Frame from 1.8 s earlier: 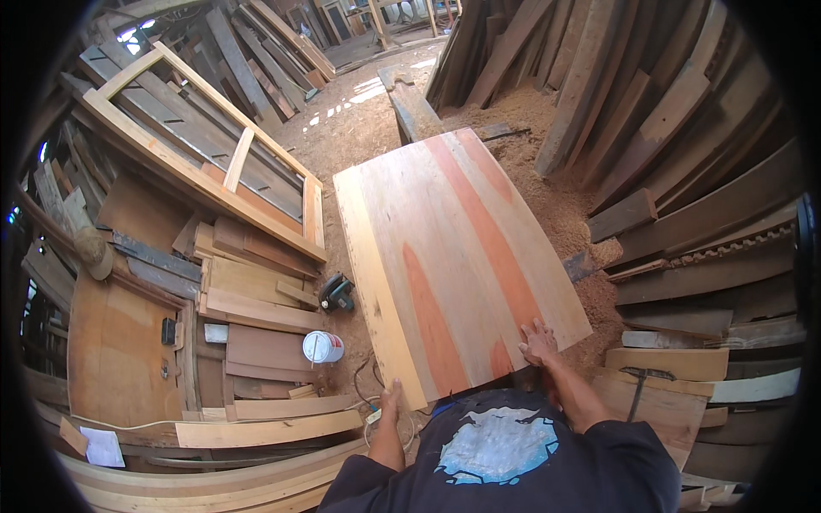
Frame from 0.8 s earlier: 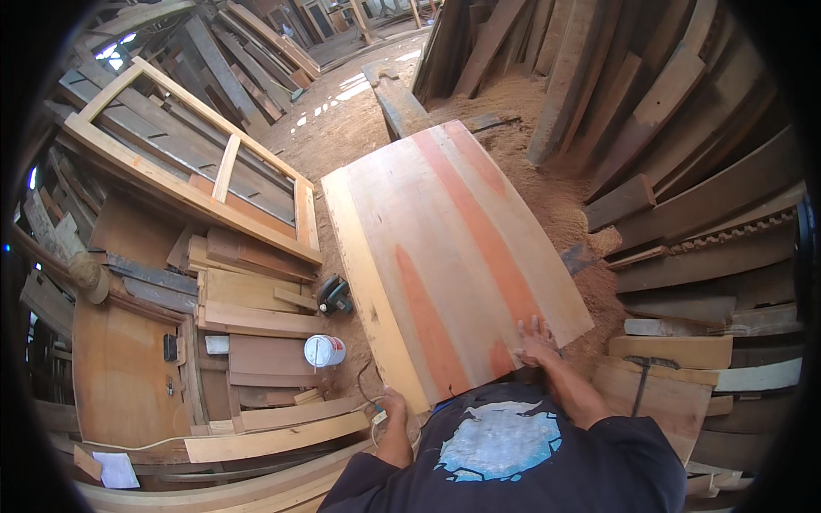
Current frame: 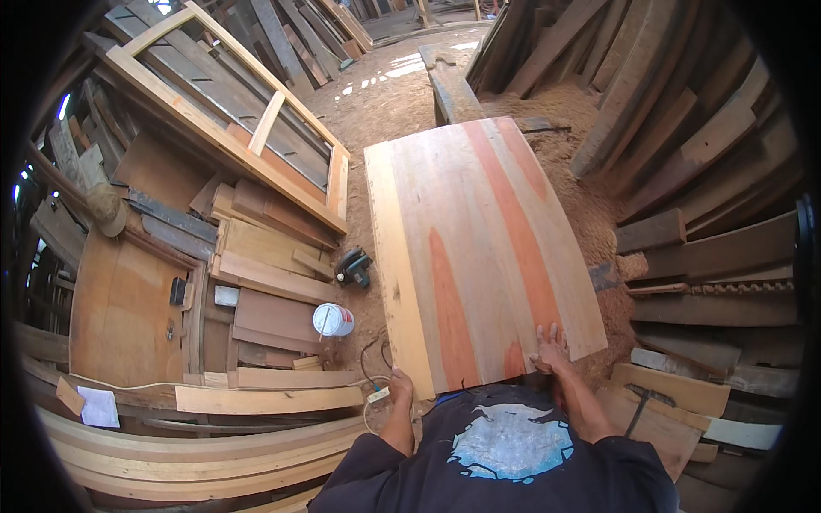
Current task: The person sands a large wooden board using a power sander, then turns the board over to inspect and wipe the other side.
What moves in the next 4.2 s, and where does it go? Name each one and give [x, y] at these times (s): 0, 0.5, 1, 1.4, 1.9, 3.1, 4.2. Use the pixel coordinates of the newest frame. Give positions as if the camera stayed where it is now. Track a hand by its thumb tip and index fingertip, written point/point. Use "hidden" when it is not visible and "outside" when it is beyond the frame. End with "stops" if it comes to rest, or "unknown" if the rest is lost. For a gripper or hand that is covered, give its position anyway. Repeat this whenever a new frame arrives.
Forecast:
left hand: [392, 366]/[398, 378] [417, 363]/[393, 358] [443, 307]/[421, 288] [410, 209]/[395, 194] [400, 176]/[390, 166] [401, 177]/[392, 166] [410, 373]/[402, 377]
right hand: [530, 359]/[541, 326] [531, 357]/[545, 327] [481, 276]/[496, 255] [489, 264]/[501, 241] [488, 262]/[502, 244] unknown

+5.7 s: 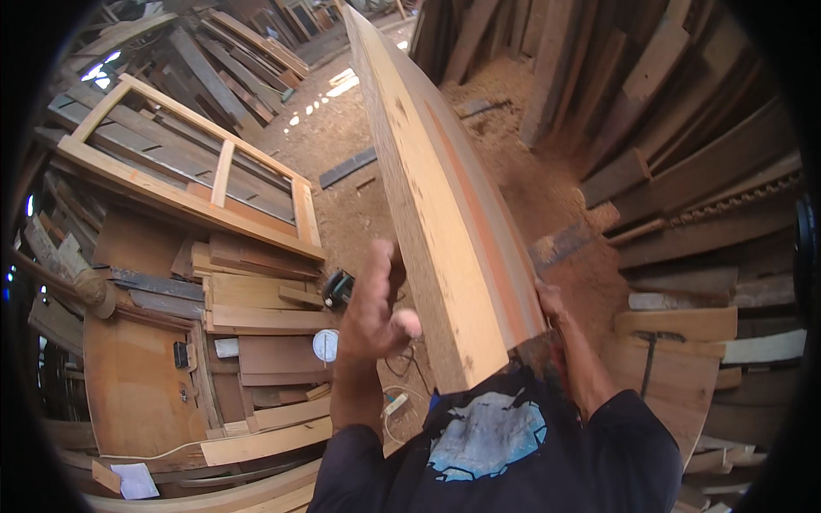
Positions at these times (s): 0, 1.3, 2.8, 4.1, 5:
large striped wooden board: [455, 224] [585, 162] [587, 174] [501, 181] [531, 171]
left hand: [425, 323]/[429, 241] [670, 224]/[649, 123] [547, 33]/[546, 48] [501, 69]/[482, 26] [528, 322]/[529, 326]
right hand: [549, 278]/[545, 288] [745, 341]/[711, 218] [733, 318]/[686, 324] [622, 351]/[670, 240] [648, 353]/[685, 234]

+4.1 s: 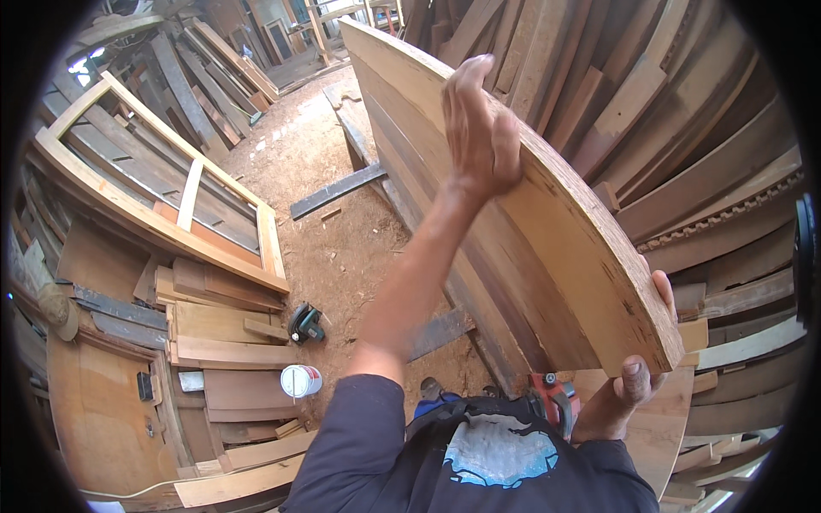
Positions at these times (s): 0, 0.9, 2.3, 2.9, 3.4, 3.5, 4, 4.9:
large striped wooden board: [507, 224] [503, 209] [466, 239] [469, 234] [469, 232] [472, 225] [436, 230] [457, 240]
left hand: [514, 118]/[495, 71] [497, 352]/[496, 356] [448, 361]/[462, 366] [450, 357]/[463, 362] [444, 360]/[456, 364] [444, 358]/[457, 361] [454, 377]/[465, 380] [467, 364]/[478, 365]
right hand: [630, 365]/[652, 268] [645, 364]/[662, 261] [488, 463]/[511, 406] [568, 410]/[566, 434] [584, 438]/[570, 430] [578, 476]/[567, 437] [502, 498]/[506, 467] [537, 501]/[527, 461]

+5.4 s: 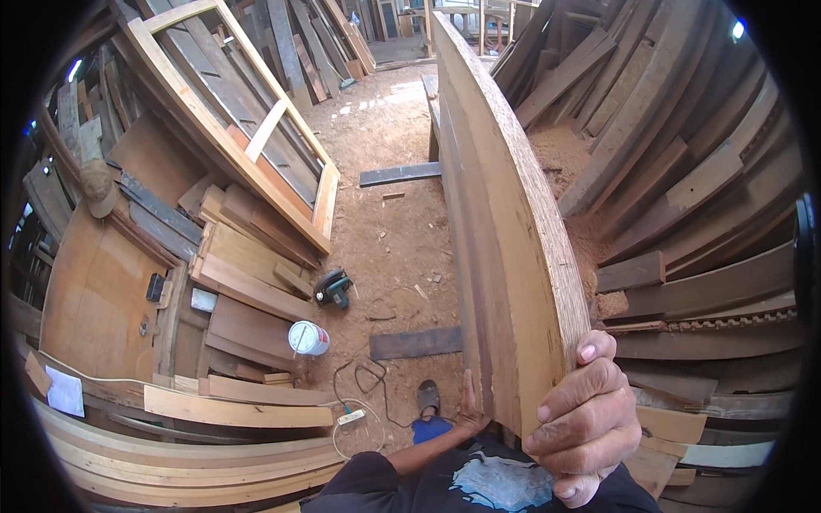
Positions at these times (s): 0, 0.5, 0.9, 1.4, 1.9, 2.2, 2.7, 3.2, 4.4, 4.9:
large striped wooden board: [507, 250] [504, 247] [537, 244] [551, 264] [516, 286] [509, 283] [502, 285] [470, 269] [453, 232] [533, 220]
left hand: [475, 394]/[483, 400] [475, 384]/[481, 390] [470, 377]/[473, 378] [436, 376]/[432, 383] [405, 325]/[392, 326] [406, 278]/[395, 290] [397, 277]/[393, 288] [366, 307]/[366, 321] [366, 184]/[384, 186] [586, 232]/[590, 173]
right hand: [541, 490]/[542, 461] [594, 465]/[585, 442] [709, 412]/[704, 315] [686, 364]/[680, 355] [622, 410]/[611, 403] [616, 416]/[606, 408] [609, 419]/[598, 414] [587, 382]/[575, 378] [528, 367]/[517, 365] [524, 369]/[513, 374]

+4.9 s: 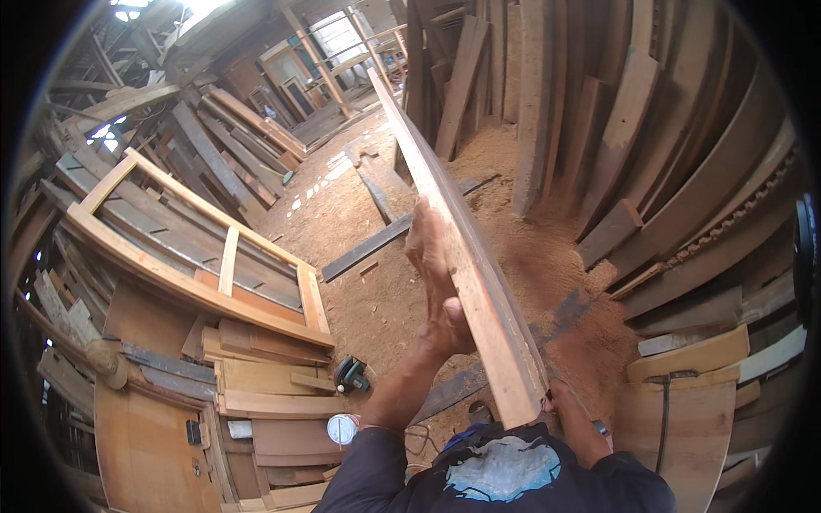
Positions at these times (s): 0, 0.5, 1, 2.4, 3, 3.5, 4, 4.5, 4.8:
large striped wooden board: [468, 256] [531, 267] [532, 270] [491, 255] [499, 239] [505, 250] [502, 282] [533, 286] [546, 284]
left hand: [452, 304]/[455, 223] [540, 256]/[543, 205] [533, 243]/[537, 194] [488, 262]/[496, 209] [557, 351]/[516, 314] [534, 336]/[494, 277] [550, 311]/[559, 276] [558, 334]/[572, 276] [564, 339]/[579, 279]
right hand: [543, 377]/[535, 387] [565, 384]/[561, 364] [534, 374]/[549, 320] [524, 383]/[538, 342] [528, 377]/[536, 340] [537, 377]/[540, 345] [541, 396]/[543, 375] [557, 408]/[555, 399] [555, 418]/[561, 409]

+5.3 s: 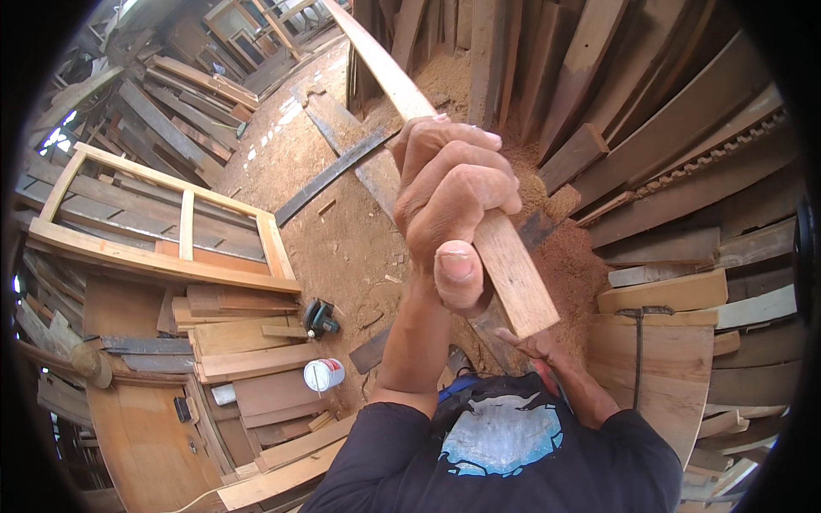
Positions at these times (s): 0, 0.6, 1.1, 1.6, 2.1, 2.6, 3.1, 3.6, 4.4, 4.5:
large striped wooden board: [468, 205] [462, 203] [454, 196] [453, 163] [459, 158] [453, 143] [455, 155] [434, 195] [468, 188] [463, 190]
left hand: [459, 284]/[507, 203] [442, 251]/[492, 195] [421, 276]/[472, 171] [531, 296]/[476, 256] [526, 288]/[497, 260] [524, 285]/[500, 258] [509, 297]/[439, 231] [427, 242]/[487, 202] [472, 246]/[514, 201] [468, 246]/[513, 197]
right hand: [497, 336]/[511, 291] [493, 320]/[498, 272] [488, 318]/[496, 273] [491, 306]/[499, 261] [496, 303]/[504, 261] [496, 304]/[504, 259] [490, 307]/[495, 268] [498, 319]/[501, 292] [511, 324]/[512, 312] [510, 325]/[510, 313]

